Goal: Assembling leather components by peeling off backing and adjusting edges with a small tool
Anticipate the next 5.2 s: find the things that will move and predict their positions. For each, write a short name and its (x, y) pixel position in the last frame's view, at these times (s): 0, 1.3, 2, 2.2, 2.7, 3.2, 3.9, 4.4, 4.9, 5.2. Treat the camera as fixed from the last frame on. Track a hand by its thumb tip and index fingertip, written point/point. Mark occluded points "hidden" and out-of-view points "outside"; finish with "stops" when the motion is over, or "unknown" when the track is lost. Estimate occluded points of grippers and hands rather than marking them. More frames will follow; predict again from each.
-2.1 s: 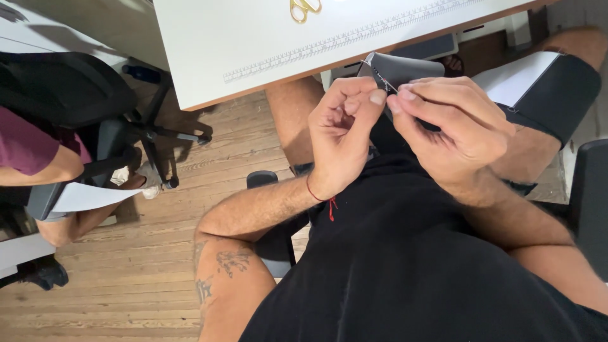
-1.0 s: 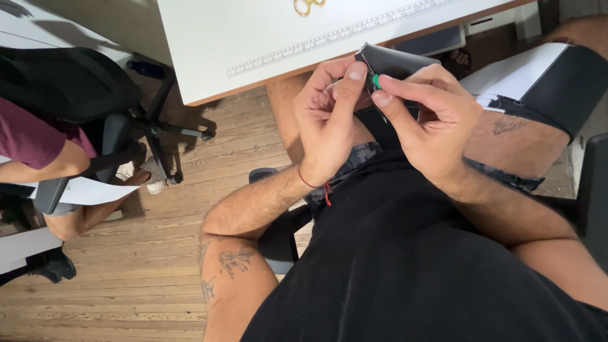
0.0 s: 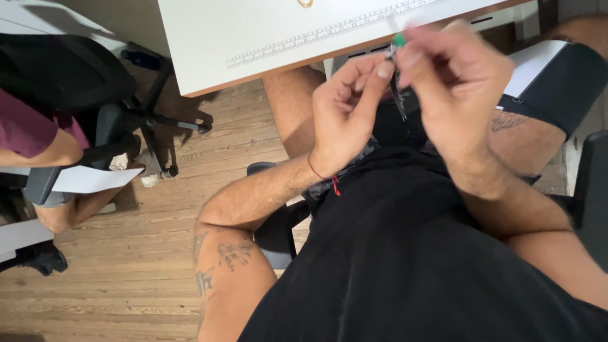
black leather piece with white backing: (395, 87) (380, 114) (387, 103) (388, 103) (377, 99) (377, 102) (374, 103) (377, 86) (388, 85) (395, 118)
green-handled seam ripper: (399, 40) hidden (457, 30) (457, 37) (454, 46) (441, 66) (448, 60) (489, 36) (485, 30) (478, 67)
left hand: (385, 75)/(392, 56) (358, 70)/(369, 80) (375, 80)/(371, 63) (370, 70)/(370, 61) (347, 62)/(350, 61) (369, 65)/(366, 62) (375, 70)/(377, 58) (322, 46)/(328, 39) (369, 78)/(361, 59) (385, 102)/(381, 100)
right hand: (404, 46)/(406, 29) (394, 36)/(388, 59) (397, 61)/(449, 59) (393, 65)/(446, 64) (387, 57)/(442, 70) (384, 69)/(430, 89) (391, 65)/(438, 83) (417, 44)/(475, 60) (408, 65)/(468, 61) (411, 90)/(463, 96)

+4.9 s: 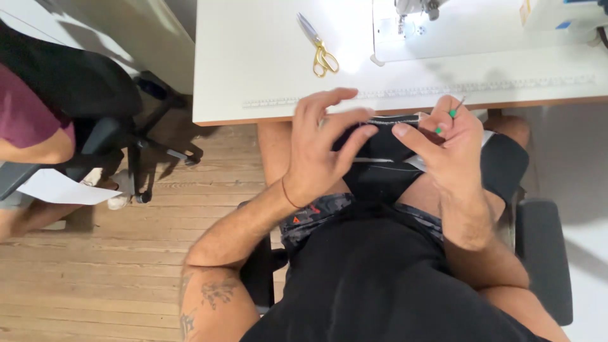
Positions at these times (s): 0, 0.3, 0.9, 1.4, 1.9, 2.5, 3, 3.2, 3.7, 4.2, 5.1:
black leather piece with white backing: (380, 141) (385, 163) (392, 167) (402, 177) (404, 154) (403, 168) (400, 191) (401, 194) (409, 179) (396, 174) (391, 181)
green-handled seam ripper: (452, 114) (447, 137) (486, 145) (495, 144) (504, 134) (501, 138) (483, 139) (471, 148) (440, 150) (412, 152) (401, 151)
left hand: (371, 127)/(368, 112) (381, 147)/(378, 144) (346, 138)/(352, 132) (386, 149)/(383, 147) (309, 105)/(329, 120) (364, 151)/(364, 179) (384, 170)/(390, 160) (383, 169)/(374, 183) (382, 156)/(377, 161) (378, 152)/(375, 155) (377, 158)/(381, 155)
right hand: (396, 128)/(440, 133) (397, 146)/(436, 157) (425, 147)/(470, 167) (430, 150)/(482, 163) (438, 135)/(488, 154) (437, 140)/(490, 161) (406, 154)/(484, 172) (397, 173)/(464, 173) (484, 106)/(493, 105) (414, 150)/(419, 148) (402, 146)/(408, 147)

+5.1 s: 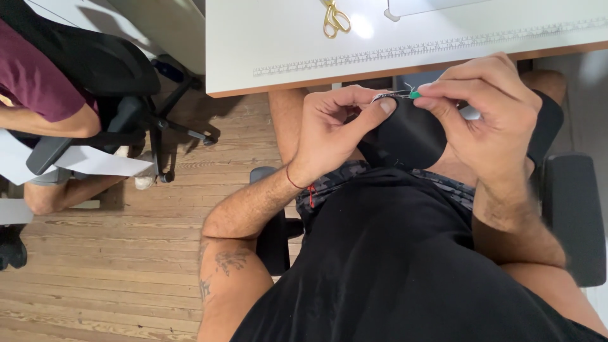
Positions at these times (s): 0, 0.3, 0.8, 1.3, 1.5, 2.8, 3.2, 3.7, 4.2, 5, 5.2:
black leather piece with white backing: (404, 129) (401, 130) (399, 138) (415, 129) (413, 128) (400, 126) (407, 124) (412, 122) (389, 120) (384, 126) (384, 127)
green-handled seam ripper: (415, 95) (412, 96) (396, 98) (462, 42) (482, 48) (446, 69) (461, 68) (493, 61) (411, 89) (404, 91) (409, 97)
left hand: (389, 105)/(393, 102) (387, 104)/(392, 108) (400, 111)/(403, 113) (395, 103)/(401, 99) (394, 101)/(400, 98) (381, 80)/(379, 82) (375, 84)/(373, 54) (381, 91)/(386, 89) (378, 90)/(381, 85) (378, 96)/(382, 90) (378, 96)/(382, 89)
right hand: (416, 89)/(423, 90) (409, 93)/(419, 89) (394, 96)/(404, 92) (474, 34)/(448, 35) (497, 55)/(466, 66) (399, 92)/(441, 93) (412, 96)/(455, 94) (501, 70)/(479, 87) (412, 93)/(410, 88) (405, 97)/(406, 87) (413, 99)/(411, 91)

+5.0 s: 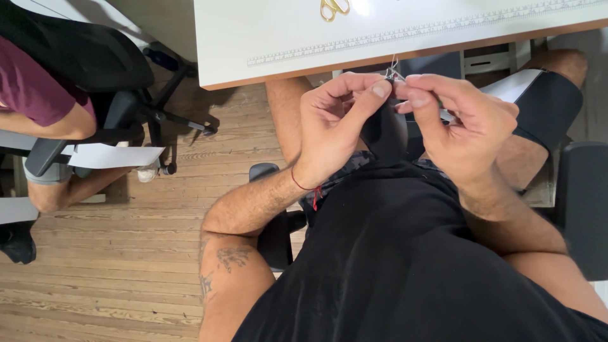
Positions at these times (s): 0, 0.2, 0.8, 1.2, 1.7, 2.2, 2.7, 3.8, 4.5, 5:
black leather piece with white backing: (388, 122) (388, 123) (404, 117) (403, 122) (402, 121) (403, 120) (401, 115) (408, 117) (408, 115) (413, 115)
green-handled seam ripper: (409, 84) (414, 90) (494, 33) (420, 59) (412, 70) (413, 69) (420, 69) (439, 79) (453, 124) (505, 104)
left hand: (381, 90)/(385, 81) (381, 89)/(385, 81) (379, 87)/(384, 81) (386, 88)/(389, 83) (379, 71)/(381, 74) (389, 84)/(398, 72) (369, 64)/(371, 49) (393, 81)/(392, 79) (386, 127)/(397, 115) (385, 123)/(385, 134)
right hand: (411, 90)/(411, 79) (419, 93)/(416, 82) (496, 37)/(490, 29) (400, 82)/(400, 73) (400, 82)/(396, 86) (402, 82)/(396, 86) (411, 78)/(406, 81) (408, 79)/(408, 87) (409, 114)/(429, 113) (463, 124)/(464, 122)

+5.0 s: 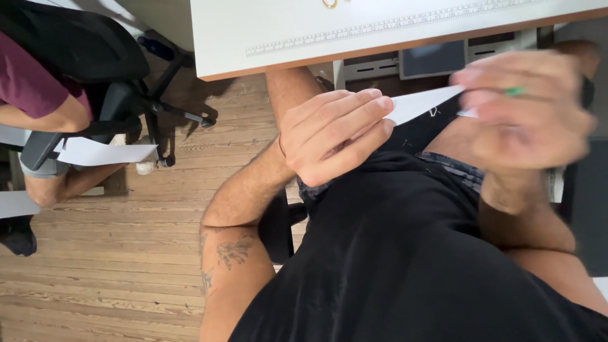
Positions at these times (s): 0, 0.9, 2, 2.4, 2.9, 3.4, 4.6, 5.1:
black leather piece with white backing: (416, 105) (428, 76) (427, 74) (415, 68) (399, 101) (422, 94) (405, 93) (387, 97)
green-handled seam ripper: (513, 92) (423, 120) (439, 88) (444, 79) (440, 91) (487, 71) hidden hidden
left hand: (387, 112)/(387, 124) (385, 113)/(387, 115) (395, 106)/(396, 109) (418, 125)/(425, 115) (404, 88)/(408, 78) (289, 2)/outside (406, 68)/(406, 62) (364, 52)/(347, 43)
right hand: (467, 114)/(469, 111) (419, 116)/(431, 117) (567, 39)/(541, 62) (429, 85)/(429, 85) (412, 92)/(411, 94) (475, 79)/(465, 80) (420, 64)/(405, 67) (412, 62)/(424, 96)

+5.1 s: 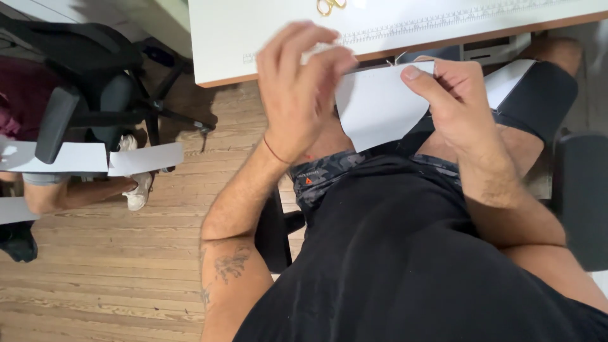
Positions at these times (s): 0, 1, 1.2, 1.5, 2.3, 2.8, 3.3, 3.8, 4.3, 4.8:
black leather piece with white backing: (382, 103) (396, 97) (396, 105) (397, 101) (398, 104) (398, 101) (400, 101) (403, 100) (400, 101) (405, 96)
left hand: (358, 60)/(342, 51) (377, 83)/(370, 54) (382, 87)/(368, 73) (386, 77)/(382, 74) (382, 74)/(385, 74) (328, 38)/(323, 30) (376, 74)/(380, 70) (341, 49)/(348, 34) (369, 65)/(374, 64) (371, 67)/(368, 71)
right hand: (406, 69)/(418, 101) (431, 57)/(425, 81) (392, 92)/(394, 87) (396, 81)/(390, 86) (397, 81)/(393, 93) (414, 71)/(401, 75) (415, 75)/(399, 71) (423, 72)/(408, 68) (418, 75)/(405, 72) (427, 74)/(412, 74)

